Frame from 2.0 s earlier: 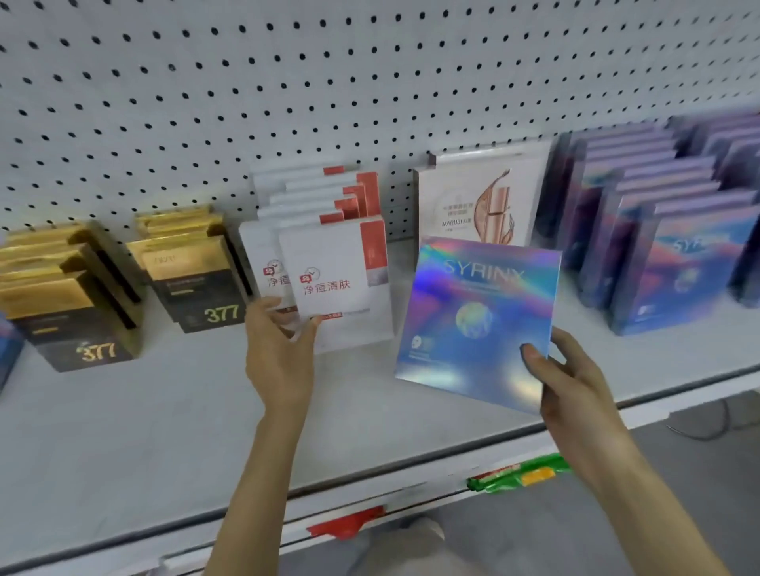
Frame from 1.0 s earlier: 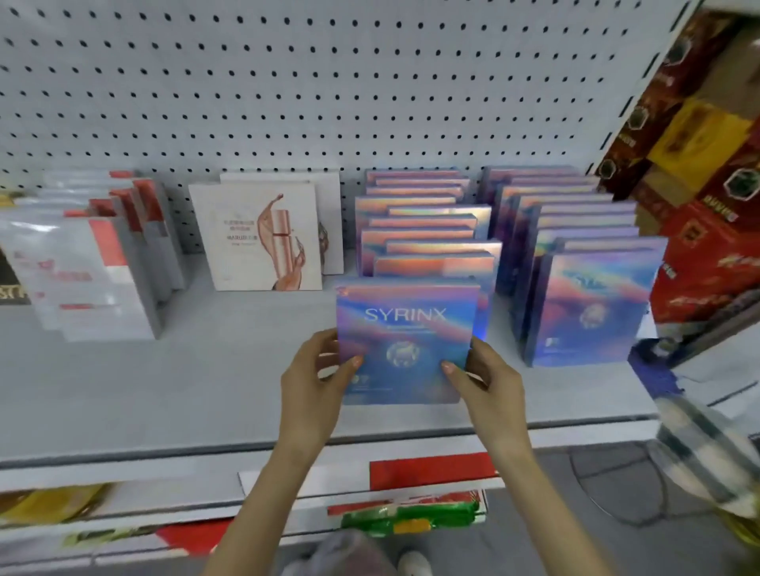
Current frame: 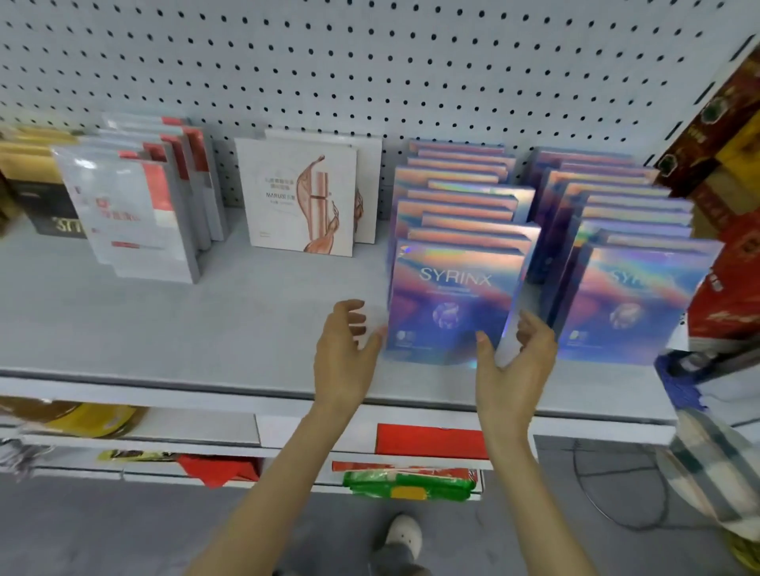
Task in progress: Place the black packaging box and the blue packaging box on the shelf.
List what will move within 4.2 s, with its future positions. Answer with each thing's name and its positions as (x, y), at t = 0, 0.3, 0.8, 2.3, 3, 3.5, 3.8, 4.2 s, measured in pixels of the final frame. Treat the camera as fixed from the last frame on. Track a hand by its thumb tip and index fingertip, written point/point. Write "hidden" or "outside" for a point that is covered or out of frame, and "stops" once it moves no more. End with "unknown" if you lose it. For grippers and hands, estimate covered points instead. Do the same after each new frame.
left hand: (383, 324)/(363, 304) (172, 413)/(164, 393) outside outside outside outside outside outside
right hand: (481, 333)/(517, 313) (281, 398)/(298, 364) outside outside outside outside outside outside

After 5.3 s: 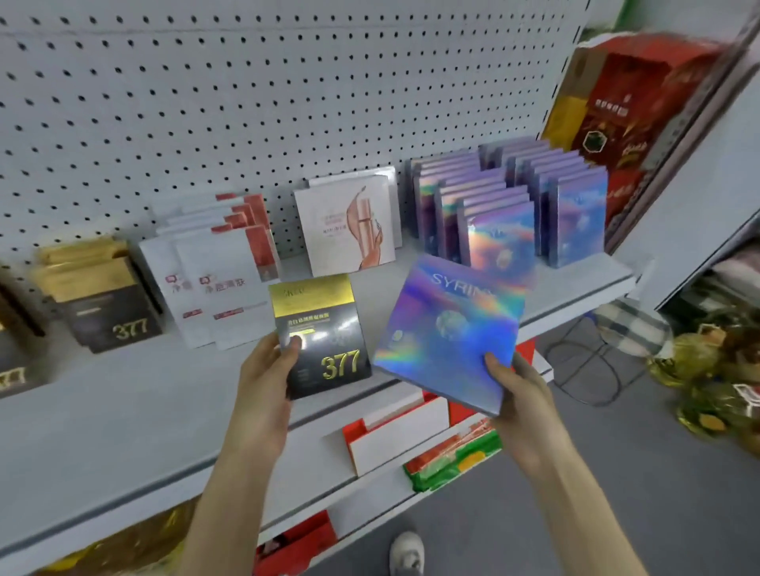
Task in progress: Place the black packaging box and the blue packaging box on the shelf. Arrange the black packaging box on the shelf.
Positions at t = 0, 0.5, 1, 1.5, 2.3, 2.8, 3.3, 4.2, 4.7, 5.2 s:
iridescent blue SYRINX box: (451, 333) (485, 267) (613, 241) (610, 219) (611, 218) (597, 266) hidden hidden hidden hidden
black and gold 377 box: (321, 335) (360, 302) (497, 277) (523, 273) (504, 297) (331, 488) (33, 530) outside (115, 329) (95, 315)
row of black and gold 377 boxes: (14, 344) (14, 344) (14, 344) (14, 344) (14, 344) (14, 344) (14, 344) (14, 344) outside (5, 340)
left hand: (300, 340)/(309, 327) (350, 303)/(355, 289) (493, 272)/(496, 261) (539, 270)/(531, 260) (521, 298)/(510, 288) (322, 540)/(285, 506) outside outside outside outside
right hand: (483, 360)/(473, 342) (509, 293)/(501, 276) (630, 250)/(615, 250) (604, 231)/(601, 225) (589, 248)/(619, 226) (376, 472)/(366, 463) (83, 507)/(53, 486) outside (106, 319)/(119, 302) (82, 303)/(106, 272)

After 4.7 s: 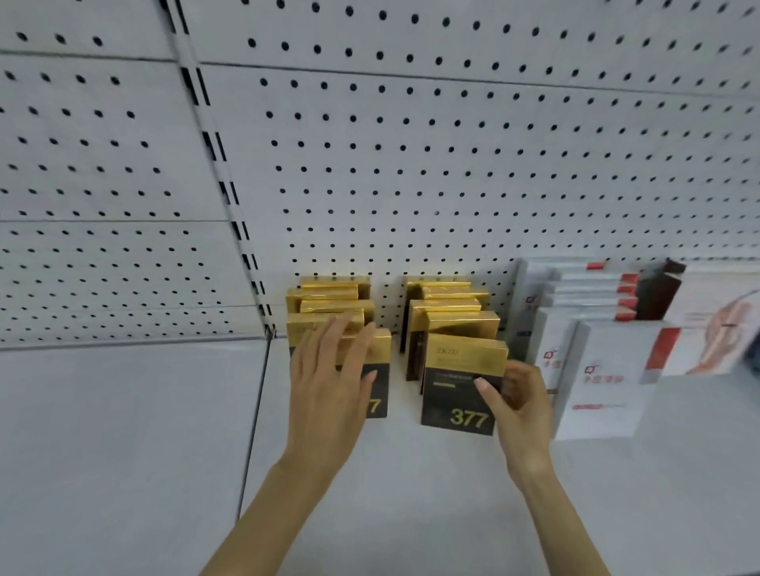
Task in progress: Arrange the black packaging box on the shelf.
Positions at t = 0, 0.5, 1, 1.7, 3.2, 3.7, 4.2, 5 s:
black and gold 377 box: (462, 384) (451, 365) (452, 367) (452, 367) (452, 367) (452, 367) (452, 367) (447, 371)
row of black and gold 377 boxes: (338, 347) (340, 351) (340, 352) (329, 349) (319, 345) stops
left hand: (373, 376)/(365, 323) (357, 368)/(337, 299) (328, 316)/(291, 282) (318, 354)/(289, 297) (309, 354)/(281, 296) (290, 351)/(273, 309) (290, 349)/(280, 311) (430, 335)/(430, 267)
right hand: (476, 380)/(495, 367) (458, 356)/(499, 334) (328, 290)/(383, 256) (331, 315)/(351, 284) (323, 358)/(356, 300) (330, 353)/(356, 298) (336, 351)/(357, 302) (451, 347)/(453, 274)

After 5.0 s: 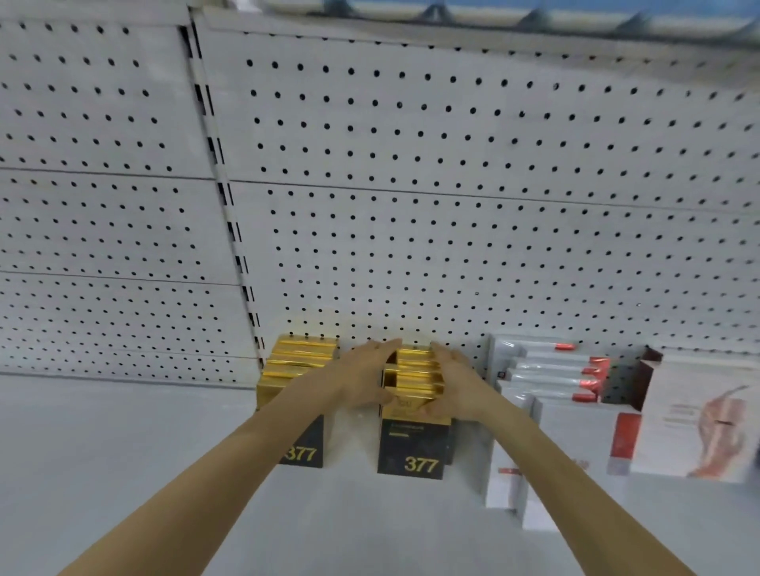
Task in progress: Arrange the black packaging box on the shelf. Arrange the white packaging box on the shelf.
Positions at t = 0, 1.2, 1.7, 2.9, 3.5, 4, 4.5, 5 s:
black and gold 377 box: (414, 437) (391, 431) (382, 432) (379, 433) (381, 430) stops
row of black and gold 377 boxes: (416, 382) (394, 377) stops
left hand: (396, 398)/(404, 336) (381, 403)/(385, 342) (380, 404)/(380, 340) (387, 398)/(361, 349) (380, 390)/(357, 353) (379, 393)/(359, 360) (375, 406)/(360, 372) (366, 430)/(356, 395)
right hand: (416, 412)/(427, 344) (398, 407)/(419, 358) (391, 403)/(421, 361) (389, 413)/(419, 373) (396, 401)/(415, 369) (394, 405)/(410, 372) (398, 408)/(419, 370) (404, 427)/(422, 399)

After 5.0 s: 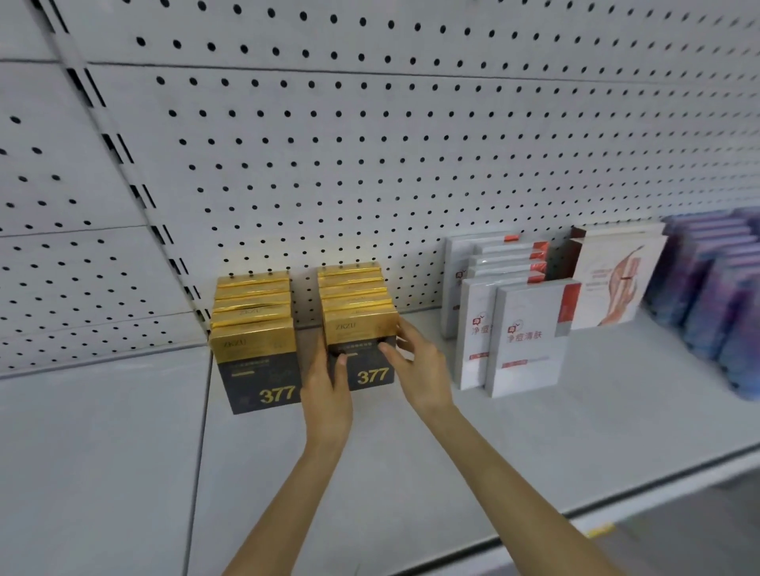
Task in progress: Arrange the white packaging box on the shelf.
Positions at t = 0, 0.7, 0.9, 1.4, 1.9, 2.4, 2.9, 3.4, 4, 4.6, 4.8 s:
white and red box: (532, 337) (503, 341) (505, 338) (503, 341) (495, 340) (471, 340) (463, 337) stops
row of white and red boxes: (493, 281) (491, 273) (489, 269) (481, 272) (477, 271) (451, 271) (446, 270) (449, 271) stops
left hand: (343, 354)/(324, 324) (487, 353)/(452, 321) (496, 349)/(467, 321) (498, 350)/(462, 303) (497, 351)/(467, 309) (472, 342)/(437, 307) (458, 352)/(444, 324) (458, 357)/(433, 325) (467, 323)/(450, 303) (461, 346)/(436, 315) (456, 348)/(429, 320)
right hand: (381, 342)/(391, 312) (515, 340)/(527, 315) (513, 351)/(527, 308) (526, 341)/(513, 287) (513, 344)/(497, 289) (487, 344)/(473, 291) (479, 337)/(476, 298) (489, 349)/(496, 305) (495, 324)/(484, 285) (502, 332)/(498, 292) (498, 337)/(495, 302)

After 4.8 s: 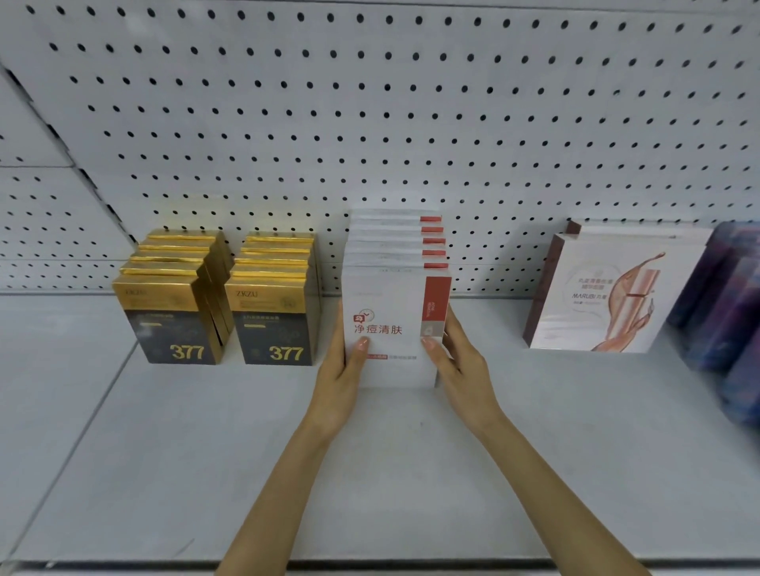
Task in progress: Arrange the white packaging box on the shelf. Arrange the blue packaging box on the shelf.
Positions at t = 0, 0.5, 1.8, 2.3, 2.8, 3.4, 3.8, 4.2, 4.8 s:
row of white and red boxes: (395, 252) (397, 250) (378, 261) stops
pair of cream serum boxes: (615, 289) (615, 289) (562, 287) (533, 284) (524, 285) stops
row of iridescent blue SYRINX boxes: (724, 303) (724, 303) (724, 303) (724, 303) (724, 303) (724, 303) (724, 303) (724, 303) (694, 291)
left hand: (369, 339)/(355, 305) (371, 338)/(357, 303) (516, 310)/(488, 278) (486, 307)/(465, 286) (483, 311)/(457, 289) (502, 354)/(487, 305) (523, 356)/(509, 304) outside outside
right hand: (427, 338)/(439, 297) (426, 338)/(440, 297) (592, 305)/(607, 281) (568, 305)/(585, 279) (561, 303)/(579, 277) (553, 332)/(576, 288) (596, 344)/(609, 293) outside outside

